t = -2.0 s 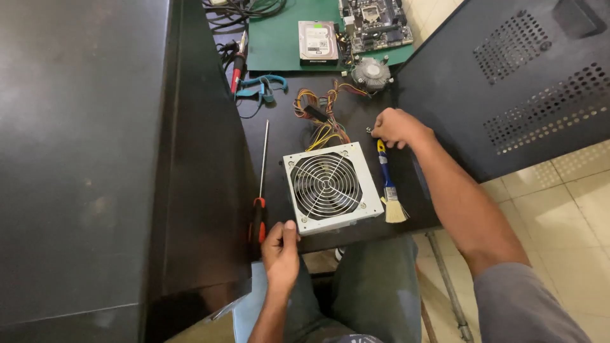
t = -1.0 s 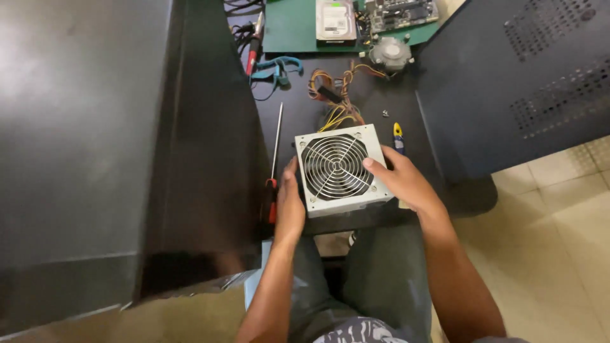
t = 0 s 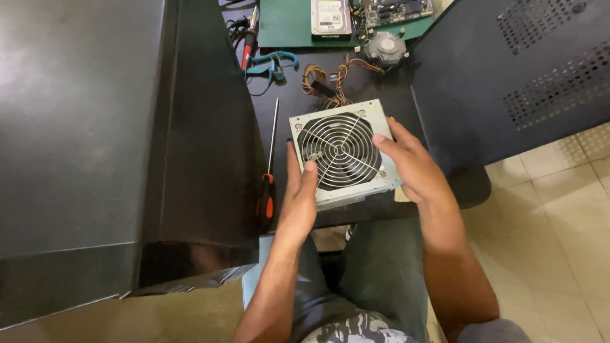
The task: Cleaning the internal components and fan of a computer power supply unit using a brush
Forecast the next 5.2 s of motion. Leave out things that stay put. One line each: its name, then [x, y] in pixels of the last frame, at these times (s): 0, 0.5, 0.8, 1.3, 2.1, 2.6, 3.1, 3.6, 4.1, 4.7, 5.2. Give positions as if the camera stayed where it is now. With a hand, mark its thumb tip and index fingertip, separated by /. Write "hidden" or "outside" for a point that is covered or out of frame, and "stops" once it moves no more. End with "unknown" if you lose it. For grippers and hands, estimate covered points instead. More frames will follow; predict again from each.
grey metal power supply cover with fan: [339, 151] [349, 132] [344, 129] [335, 130] [324, 172] [327, 180] [316, 178] [294, 105] [283, 151] [277, 163] [316, 167]
left hand: [312, 164]/[291, 143] [314, 150]/[282, 112] [320, 158]/[271, 106] [292, 138]/[268, 91] [274, 170]/[320, 135] [281, 173]/[326, 148] [258, 202]/[298, 184] [254, 186]/[296, 173] [281, 131]/[329, 120] [292, 97]/[343, 89] [257, 115]/[295, 95]
right hand: [370, 139]/[374, 118] [439, 100]/[422, 74] [441, 89]/[427, 63] [453, 91]/[440, 64] [410, 259]/[419, 234] [394, 277]/[396, 269] [497, 202]/[478, 192] [466, 172]/[454, 173] [427, 181]/[429, 173] [430, 172]/[431, 165] [404, 195]/[392, 193]

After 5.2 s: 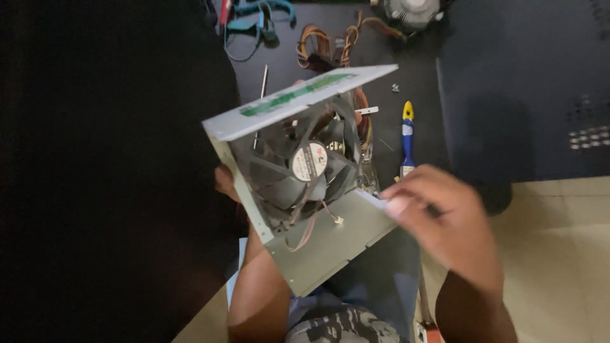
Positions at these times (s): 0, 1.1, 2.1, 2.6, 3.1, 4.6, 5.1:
grey metal power supply cover with fan: [305, 170] [336, 165] [342, 164] [342, 162] [342, 158] [348, 159] [341, 156]
blue and yellow paintbrush: [408, 155] [408, 155] [419, 185] [466, 188] [408, 211] [417, 154] [422, 189]
left hand: [245, 116]/[284, 95] [311, 179]/[301, 157] [325, 185]/[309, 149] [321, 183]/[308, 150] [319, 181]/[308, 148] [323, 182]/[308, 146] [322, 178]/[304, 144]
right hand: [391, 202]/[380, 199] [402, 135]/[408, 132] [376, 176]/[371, 164] [416, 161]/[411, 155] [370, 201]/[360, 198] [370, 142]/[364, 125] [376, 179]/[387, 190]

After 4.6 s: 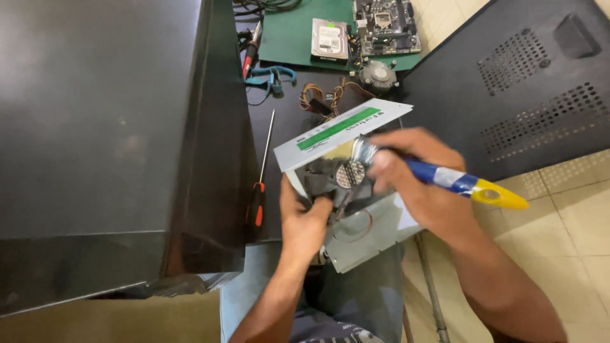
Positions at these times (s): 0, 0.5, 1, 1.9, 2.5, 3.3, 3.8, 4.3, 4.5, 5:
grey metal power supply cover with fan: [348, 175] [340, 172] [326, 179] [327, 177] [360, 164] [350, 163] [340, 164] [347, 162] [354, 161] [349, 158]
blue and yellow paintbrush: [419, 171] [421, 204] [468, 188] [478, 217] [434, 199] [453, 212] [528, 192] [400, 228] [433, 222] [416, 223]
left hand: [324, 196]/[311, 161] [322, 192]/[306, 159] [310, 198]/[296, 162] [312, 190]/[292, 152] [339, 188]/[310, 158] [331, 191]/[301, 160] [324, 183]/[298, 151] [316, 183]/[301, 148] [328, 184]/[307, 151] [320, 180]/[302, 148]
right hand: [379, 158]/[372, 144] [380, 193]/[389, 204] [421, 174]/[423, 189] [442, 212]/[422, 208] [407, 188]/[406, 176] [421, 199]/[413, 207] [495, 176]/[516, 176] [378, 229]/[369, 211] [410, 217]/[398, 202] [389, 229]/[382, 211]

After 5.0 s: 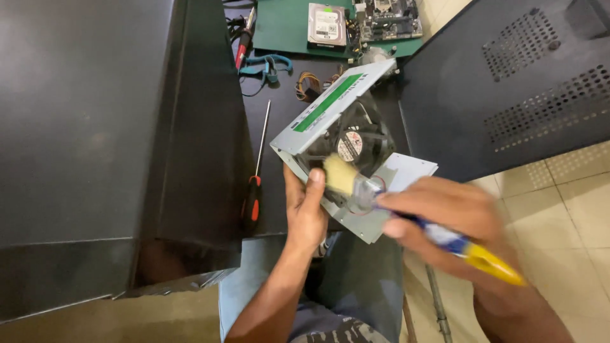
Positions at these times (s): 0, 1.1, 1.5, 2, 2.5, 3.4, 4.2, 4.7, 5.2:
grey metal power supply cover with fan: [347, 151] [358, 161] [352, 163] [353, 168] [360, 173] [362, 170] [373, 180] [374, 177] [377, 172]
blue and yellow paintbrush: [416, 220] [424, 218] [434, 220] [426, 211] [451, 221] [423, 183] [451, 203] [442, 206] [434, 212]
left hand: [316, 174]/[298, 141] [328, 174]/[317, 143] [325, 182]/[310, 147] [327, 189]/[311, 156] [332, 189]/[313, 149] [333, 184]/[313, 147] [349, 191]/[332, 159] [348, 195]/[325, 162] [351, 194]/[327, 161]
right hand: [387, 228]/[380, 207] [385, 213]/[380, 219] [407, 209]/[406, 208] [392, 201]/[395, 209] [410, 205]/[431, 227] [410, 191]/[397, 172] [414, 208]/[420, 205] [409, 198]/[416, 195] [403, 205]/[409, 203]

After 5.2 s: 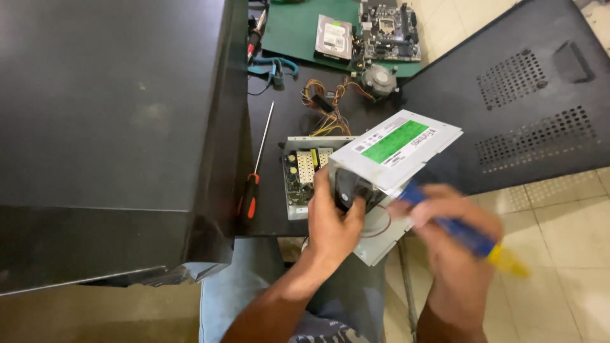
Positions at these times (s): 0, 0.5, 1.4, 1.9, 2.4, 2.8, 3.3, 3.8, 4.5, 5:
grey metal power supply cover with fan: [383, 179] [372, 178] [367, 174] [362, 175] [370, 182] [369, 180] [372, 183] [385, 206] [378, 198] [379, 204]
blue and yellow paintbrush: [442, 219] [511, 164] [375, 208] [403, 208] [447, 201] [452, 217] [424, 215] [446, 213] [515, 216] [510, 222]
left hand: [356, 198]/[336, 164] [343, 192]/[323, 158] [339, 186]/[320, 153] [336, 192]/[315, 160] [344, 193]/[323, 160] [342, 192]/[329, 161] [344, 186]/[333, 166] [351, 204]/[344, 172] [354, 208]/[344, 174] [359, 214]/[347, 165]
right hand: [413, 210]/[419, 208] [486, 160]/[499, 150] [375, 210]/[378, 185] [399, 199]/[390, 186] [433, 181]/[409, 181] [433, 191]/[443, 223] [398, 223]/[401, 201] [431, 186]/[412, 204] [534, 193]/[485, 194] [532, 206]/[482, 202]

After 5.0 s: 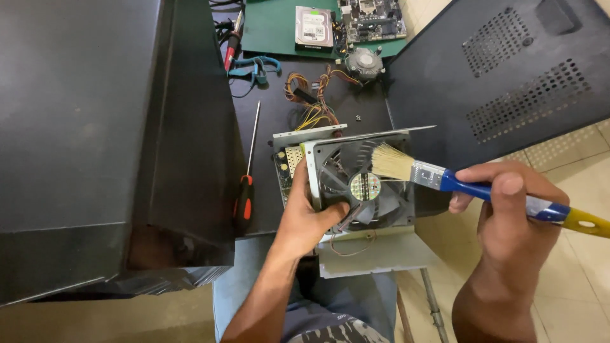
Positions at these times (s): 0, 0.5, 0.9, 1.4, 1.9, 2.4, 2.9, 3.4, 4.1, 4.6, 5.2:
grey metal power supply cover with fan: [364, 191] [356, 183] [353, 174] [357, 170] [349, 169] [338, 169] [338, 164] [334, 164] [334, 165] [332, 160] [345, 172]
blue and yellow paintbrush: [488, 192] [450, 235] [450, 195] [432, 195] [476, 181] [479, 196] [407, 191] [406, 178] [464, 183] [477, 190] [441, 165]
left hand: [345, 203]/[327, 155] [334, 193]/[308, 149] [336, 187]/[312, 149] [340, 184]/[320, 149] [329, 184]/[307, 147] [305, 177]/[296, 155] [320, 182]/[300, 152] [316, 180]/[294, 149] [316, 182]/[295, 149] [314, 178]/[294, 149] [325, 185]/[307, 151]
right hand: [505, 173]/[461, 176] [438, 223]/[429, 230] [424, 167]/[414, 185] [417, 166]/[416, 188] [467, 151]/[442, 172] [490, 166]/[459, 183] [388, 178]/[393, 201] [386, 158]/[388, 189] [462, 153]/[440, 173] [487, 164]/[470, 174] [411, 150]/[397, 149]

